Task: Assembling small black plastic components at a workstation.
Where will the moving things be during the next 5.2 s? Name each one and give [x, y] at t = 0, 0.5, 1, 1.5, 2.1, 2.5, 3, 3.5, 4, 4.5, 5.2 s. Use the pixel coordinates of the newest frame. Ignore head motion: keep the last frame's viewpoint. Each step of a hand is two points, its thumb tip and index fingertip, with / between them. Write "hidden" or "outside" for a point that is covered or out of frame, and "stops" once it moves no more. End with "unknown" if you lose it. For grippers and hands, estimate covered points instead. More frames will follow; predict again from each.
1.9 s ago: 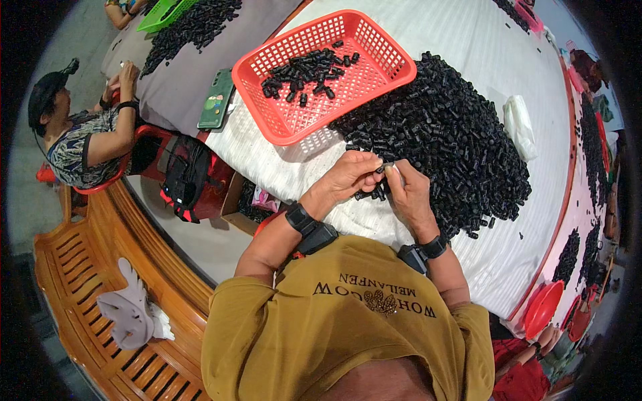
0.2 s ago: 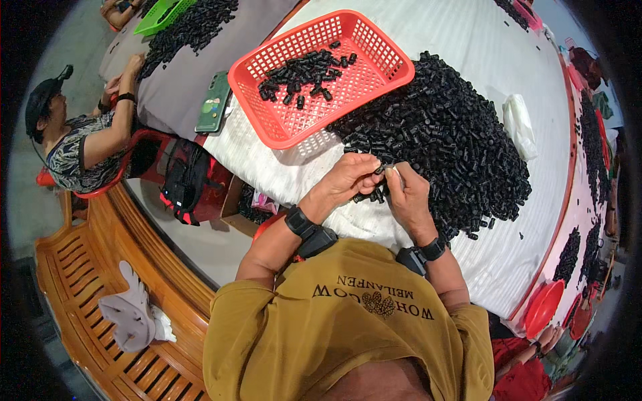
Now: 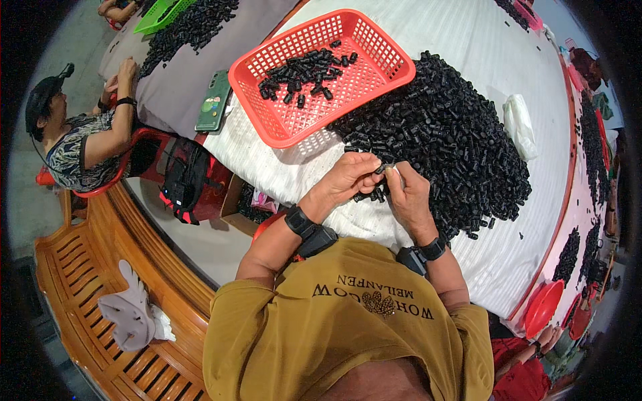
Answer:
small black plastic part: [380, 169] [381, 169] [380, 170] [380, 169] [380, 170] [381, 169] [381, 167] [380, 168] [380, 169] [325, 92] hidden
left hand: [377, 160]/[380, 168] [377, 159]/[380, 169] [377, 160]/[379, 169] [377, 158]/[380, 170] [378, 160]/[380, 170] [378, 159]/[379, 169] [378, 158]/[380, 169] [377, 157]/[380, 169] [378, 158]/[380, 169] [319, 97]/[319, 91] [347, 152]/[349, 147]

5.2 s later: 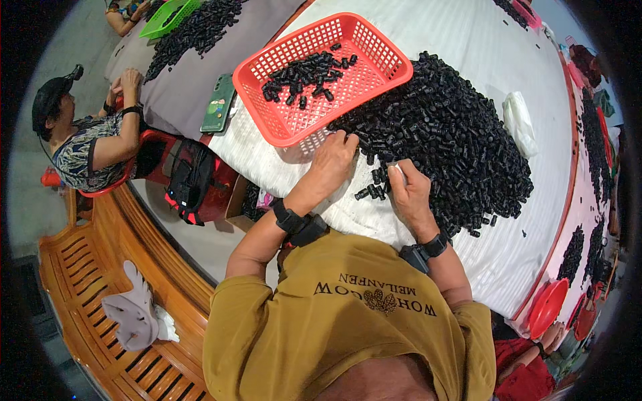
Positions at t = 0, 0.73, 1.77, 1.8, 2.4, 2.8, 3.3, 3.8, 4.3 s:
small black plastic part: hidden [351, 140] [383, 166] [384, 166] [384, 171] [385, 173] [381, 165] stops
left hand: [348, 152]/[350, 147] [353, 159]/[351, 151] [376, 158]/[377, 165] [377, 159]/[378, 167] [379, 163]/[380, 170] [379, 164]/[380, 172] [374, 158]/[381, 167] [376, 162]/[380, 170] [372, 158]/[378, 168]

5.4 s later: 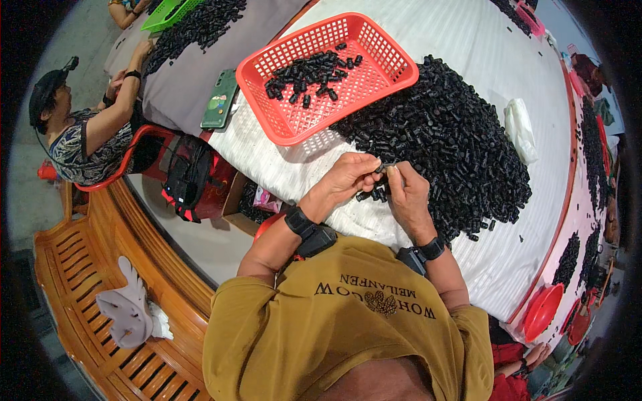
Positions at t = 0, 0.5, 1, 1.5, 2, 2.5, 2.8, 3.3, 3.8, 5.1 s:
small blade with white handle: [394, 168] [393, 168] [393, 169] [393, 168] [393, 168] [391, 170] [390, 172] [390, 170] [392, 169] [376, 193]
left hand: [376, 159]/[379, 169] [377, 159]/[377, 169] [376, 160]/[375, 167] [376, 159]/[376, 167] [376, 157]/[377, 168] [375, 158]/[378, 169] [376, 158]/[378, 169] [375, 158]/[378, 169] [376, 158]/[378, 168] [362, 198]/[359, 188]
right hand: [391, 169]/[395, 177] [390, 169]/[395, 177] [391, 169]/[396, 178] [390, 170]/[396, 178] [390, 169]/[395, 178] [388, 171]/[394, 179] [387, 172]/[393, 180] [388, 171]/[394, 179] [389, 169]/[396, 177] [379, 198]/[379, 202]

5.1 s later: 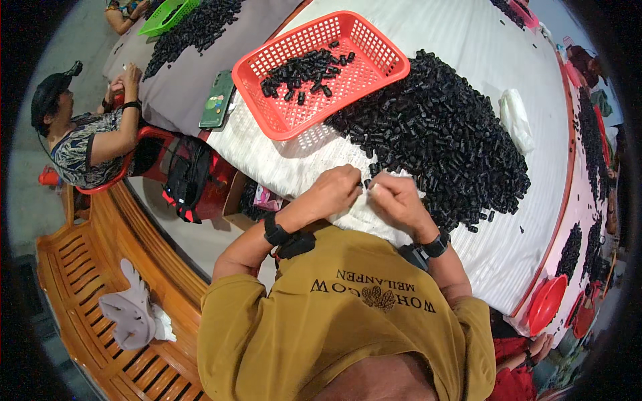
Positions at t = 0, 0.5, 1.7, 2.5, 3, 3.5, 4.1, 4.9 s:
small blade with white handle: [372, 185] [389, 164] [397, 159] [393, 162] [398, 155] [396, 171] [456, 104] [360, 55]
small black plastic part: [360, 184] [361, 161] [372, 164] [374, 167] [369, 162] [385, 168] hidden hidden
left hand: [359, 192]/[355, 182] [356, 155]/[365, 162] [369, 156]/[373, 167] [370, 158]/[374, 163] [364, 155]/[372, 159] [376, 159]/[378, 171] [443, 212]/[441, 225] [439, 309]/[449, 306]
right hand: [375, 191]/[375, 195] [381, 166]/[384, 172] [383, 158]/[389, 170] [379, 161]/[386, 169] [392, 157]/[391, 167] [380, 175]/[383, 164] [437, 97]/[440, 96] [330, 58]/[336, 54]

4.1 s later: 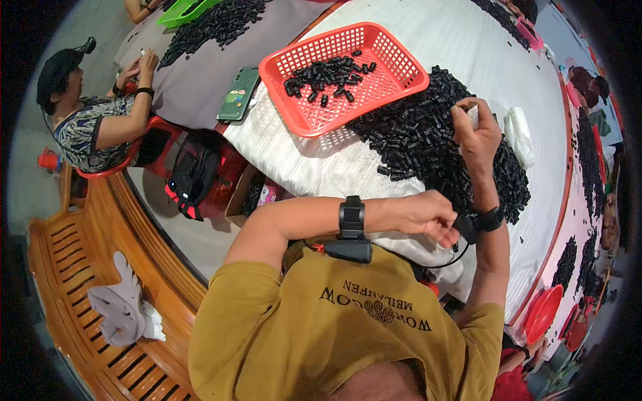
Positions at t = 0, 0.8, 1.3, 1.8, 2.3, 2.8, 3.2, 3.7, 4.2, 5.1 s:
small blade with white handle: [471, 116] [398, 63] [270, 164] [258, 196] [265, 194] [266, 187] [334, 138] [483, 118] [415, 160] [412, 160]
left hand: [453, 217]/[451, 229] [442, 314]/[452, 312] [454, 275]/[461, 274] [465, 283]/[470, 284] [471, 282]/[471, 286] [482, 278]/[480, 286] [465, 335]/[460, 341] [443, 286]/[429, 288] [389, 152]/[395, 166] [389, 146]/[392, 154]
right hand: [455, 109]/[458, 108] [371, 63]/[375, 60] [265, 172]/[260, 145] [265, 200]/[272, 179] [273, 195]/[280, 177] [274, 192]/[284, 171] [329, 145]/[320, 119] [459, 111]/[458, 110] [399, 156]/[398, 159] [397, 156]/[400, 153]

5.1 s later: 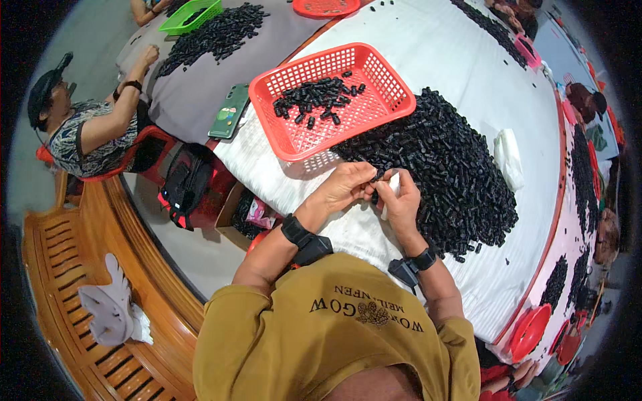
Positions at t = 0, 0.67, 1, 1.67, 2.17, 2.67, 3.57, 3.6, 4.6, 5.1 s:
small blade with white handle: [393, 183] [394, 181] [386, 185] [392, 180] [382, 181] [369, 196] [383, 180] stops
left hand: [371, 169]/[374, 176] [365, 170]/[370, 175] [368, 182]/[370, 187] [363, 170]/[369, 178] [364, 171]/[368, 179] [362, 167]/[367, 176] [367, 173]/[368, 181] stops
right hand: [378, 180]/[382, 177] [385, 181]/[384, 181] [373, 185]/[376, 185] [388, 180]/[384, 183] [382, 182]/[383, 187] [367, 196]/[360, 200] [381, 180]/[382, 185] stops

